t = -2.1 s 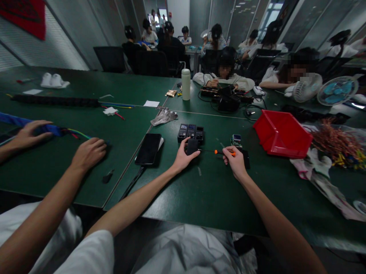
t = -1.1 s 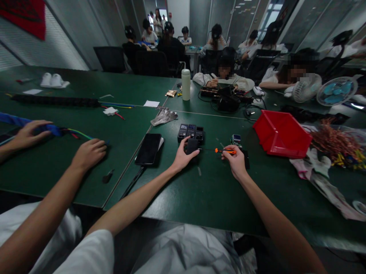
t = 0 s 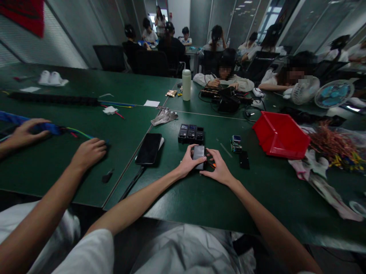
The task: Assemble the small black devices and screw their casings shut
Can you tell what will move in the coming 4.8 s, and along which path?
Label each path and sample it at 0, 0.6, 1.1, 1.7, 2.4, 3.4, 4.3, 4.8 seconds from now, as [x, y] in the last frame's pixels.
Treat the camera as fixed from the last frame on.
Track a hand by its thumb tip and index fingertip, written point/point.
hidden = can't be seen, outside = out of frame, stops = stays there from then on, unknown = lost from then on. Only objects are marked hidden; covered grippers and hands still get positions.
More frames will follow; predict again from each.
black device with screen: [199, 156] [200, 157] [201, 158] [201, 159] [201, 159] [200, 158] [199, 156] [194, 150]
left hand: [206, 159]/[199, 146] [207, 160]/[200, 147] [203, 155]/[201, 148] [204, 156]/[202, 146] [204, 156]/[203, 145] [203, 154]/[203, 146] [203, 155]/[202, 145] [200, 154]/[193, 139]
right hand: [202, 173]/[206, 149] [203, 175]/[208, 152] [203, 174]/[208, 152] [203, 175]/[208, 152] [203, 175]/[209, 151] [203, 174]/[209, 148] [206, 170]/[210, 148] [215, 160]/[215, 158]

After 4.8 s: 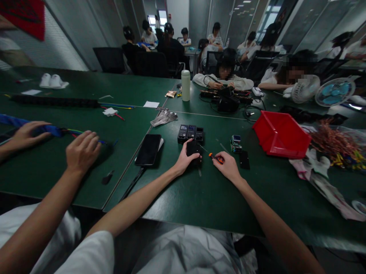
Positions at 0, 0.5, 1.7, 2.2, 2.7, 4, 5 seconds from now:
black device with screen: [193, 151] [190, 148] [190, 148] [190, 149] [190, 149] [191, 149] [201, 160]
orange-handled screwdriver: [215, 158] [219, 158] [218, 159] [219, 159] [219, 159] [227, 149] [215, 156]
left hand: [200, 154]/[193, 139] [196, 151]/[188, 137] [195, 153]/[189, 138] [197, 153]/[190, 136] [197, 153]/[190, 137] [198, 153]/[192, 140] [208, 168]/[209, 149]
right hand: [215, 160]/[215, 158] [217, 159]/[216, 159] [216, 160]/[215, 160] [217, 160]/[216, 159] [217, 159]/[215, 156] [227, 150]/[224, 148] [210, 163]/[210, 158]

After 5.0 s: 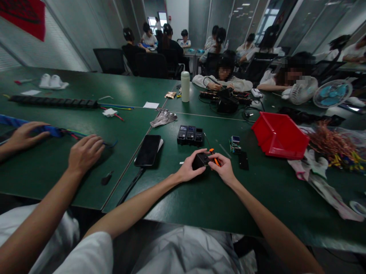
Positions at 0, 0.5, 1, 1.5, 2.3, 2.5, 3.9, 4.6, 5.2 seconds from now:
black device with screen: [201, 161] [201, 160] [199, 157] [188, 149] [188, 149] [188, 149] [189, 150] [180, 137] [173, 128]
orange-handled screwdriver: [214, 157] [215, 156] [220, 152] [217, 157] [216, 159] [216, 159] [217, 161] [219, 158] [220, 159]
left hand: [207, 169]/[208, 150] [207, 167]/[207, 149] [204, 167]/[202, 148] [195, 153]/[190, 141] stops
right hand: [209, 163]/[209, 159] [210, 161]/[210, 158] [218, 155]/[220, 148] [215, 159]/[213, 158] [214, 160]/[213, 159] [214, 161]/[213, 159] [214, 162]/[214, 162] [217, 158]/[216, 158] [217, 159]/[216, 159]

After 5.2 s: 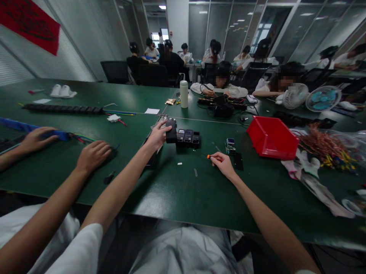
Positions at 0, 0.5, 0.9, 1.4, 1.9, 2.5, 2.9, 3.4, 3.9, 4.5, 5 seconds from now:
orange-handled screwdriver: [214, 158] [214, 157] [214, 157] [216, 156] [216, 154] [218, 151] [213, 156] [207, 159] stops
black device casing: [196, 139] [196, 139] [196, 139] [198, 140] [198, 143] [198, 151] [200, 157] [200, 156] [199, 155] [198, 160] [195, 156]
green circuit board with display: [230, 145] [230, 145] [230, 145] [230, 145] [230, 145] [230, 145] [230, 145] [229, 146] [228, 145] [207, 150] [208, 150]
right hand: [212, 158]/[210, 158] [212, 158]/[211, 158] [212, 157]/[211, 158] [214, 156]/[212, 157] [214, 155]/[213, 156] [217, 154]/[217, 148] [214, 159]/[210, 156] [226, 152]/[230, 143] [223, 152]/[227, 147] [206, 161]/[207, 155] [207, 161]/[208, 154]

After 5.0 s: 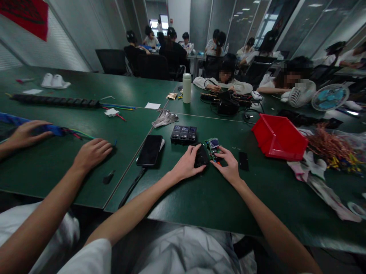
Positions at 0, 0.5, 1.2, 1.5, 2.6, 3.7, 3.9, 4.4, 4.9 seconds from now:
black device casing: [201, 156] [197, 154] [193, 162] [194, 165] [197, 162] [196, 164] [195, 163] [193, 160] [193, 160]
green circuit board with display: [214, 150] [213, 150] [204, 155] [206, 159] stops
left hand: [206, 167]/[203, 145] [199, 152]/[195, 142] [197, 152]/[202, 152] [200, 154]/[206, 155] [196, 151]/[204, 153] [200, 153]/[206, 155] [198, 151]/[205, 155] [192, 147]/[200, 152] [191, 147]/[200, 150]
right hand: [214, 162]/[215, 155] [213, 163]/[214, 156] [206, 170]/[210, 151] [204, 174]/[211, 149] [206, 173]/[213, 152] stops

